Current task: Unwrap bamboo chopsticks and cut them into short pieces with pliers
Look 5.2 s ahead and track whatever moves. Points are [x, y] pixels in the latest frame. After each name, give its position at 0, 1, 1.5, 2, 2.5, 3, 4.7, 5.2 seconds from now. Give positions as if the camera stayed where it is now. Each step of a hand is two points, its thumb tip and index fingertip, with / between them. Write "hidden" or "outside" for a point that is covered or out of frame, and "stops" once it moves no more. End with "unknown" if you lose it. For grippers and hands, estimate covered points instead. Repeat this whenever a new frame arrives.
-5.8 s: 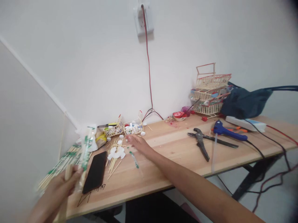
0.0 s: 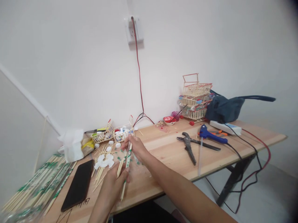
bundle of bare bamboo chopsticks: [116, 180] [106, 178] [111, 182] [114, 185] [95, 196] [120, 200] [45, 208] [83, 185]
pair of chopsticks in green-printed sleeve: [128, 162] [130, 153] [87, 161] hidden hidden hidden hidden hidden
pair of chopsticks in green-printed sleeve: [124, 186] [124, 186] [124, 186] [124, 186] [111, 168] [133, 162] hidden hidden
left hand: [130, 166]/[127, 178] [108, 153]/[108, 157] unknown

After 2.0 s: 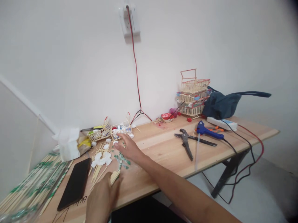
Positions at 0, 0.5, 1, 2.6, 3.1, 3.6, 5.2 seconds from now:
bundle of bare bamboo chopsticks: [110, 183] [89, 196] [116, 199] [34, 212] [78, 185] [98, 172] [95, 171]
pair of chopsticks in green-printed sleeve: [120, 166] [105, 167] [129, 160] hidden hidden hidden hidden
left hand: [119, 175]/[115, 179] [105, 170]/[100, 181] [130, 178]/[125, 193] [53, 171]/[35, 192] unknown
right hand: [115, 144]/[116, 134] [124, 134]/[120, 137] [129, 128]/[124, 136] [113, 154]/[111, 145] [112, 163]/[118, 164] [125, 149]/[127, 151] [123, 150]/[122, 154]

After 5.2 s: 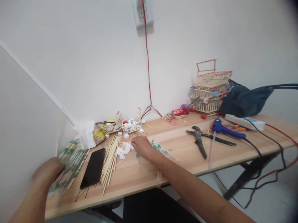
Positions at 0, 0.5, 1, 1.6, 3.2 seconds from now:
bunch of sleeved bamboo chopsticks: [65, 162] [96, 157] [130, 151] [129, 154] [141, 143]
right hand: [133, 143]/[133, 147] [130, 139]/[128, 141] unknown

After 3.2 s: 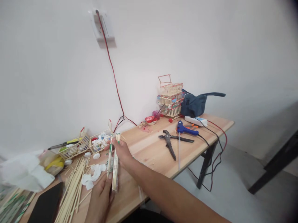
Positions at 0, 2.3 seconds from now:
bunch of sleeved bamboo chopsticks: [113, 162] [110, 169]
right hand: [112, 137]/[109, 145] [102, 150]/[98, 156]

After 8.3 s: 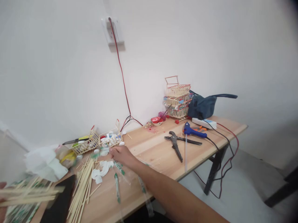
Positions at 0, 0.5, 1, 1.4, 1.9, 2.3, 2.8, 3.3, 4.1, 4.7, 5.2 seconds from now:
bunch of empty plastic sleeves: [119, 166] [120, 165] [120, 165] [120, 165] [133, 161] [132, 148] [129, 174] [122, 151] [117, 151] [128, 158] [135, 151]
empty plastic sleeve: [117, 188] [117, 188] [117, 188] [117, 188] [120, 175] [119, 167] [110, 172] [119, 175] [116, 170] [123, 169] [126, 164]
right hand: [110, 150]/[111, 159] [118, 146]/[115, 151] [120, 144]/[116, 149] [124, 137]/[120, 143] [134, 170]/[141, 162] [143, 154]/[143, 155] [146, 186]/[145, 183] [131, 159]/[132, 160] [110, 156]/[113, 148] [125, 132]/[126, 137] [144, 122]/[144, 129]

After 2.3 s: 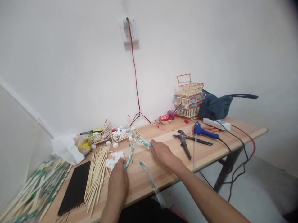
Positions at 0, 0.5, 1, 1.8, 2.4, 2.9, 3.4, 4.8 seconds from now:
bunch of empty plastic sleeves: [141, 142] [138, 166] [132, 144] [127, 144] [138, 150] [144, 145] [144, 147] [140, 145]
empty plastic sleeve: [129, 157] [122, 161] [131, 164] [128, 160] [134, 159] [137, 155] [105, 149] hidden
left hand: [123, 169]/[127, 165] [118, 172]/[123, 167] [135, 161]/[134, 157] [134, 149]/[133, 158] [141, 159]/[139, 161] [138, 158]/[141, 162] [111, 146]/[110, 154] [49, 165]/[47, 167]
right hand: [152, 148]/[152, 150] [154, 177]/[153, 175] [141, 151]/[142, 153] [122, 147]/[124, 141] [137, 126]/[137, 131] [154, 118]/[154, 125] [148, 123]/[150, 129] [133, 131]/[136, 137]

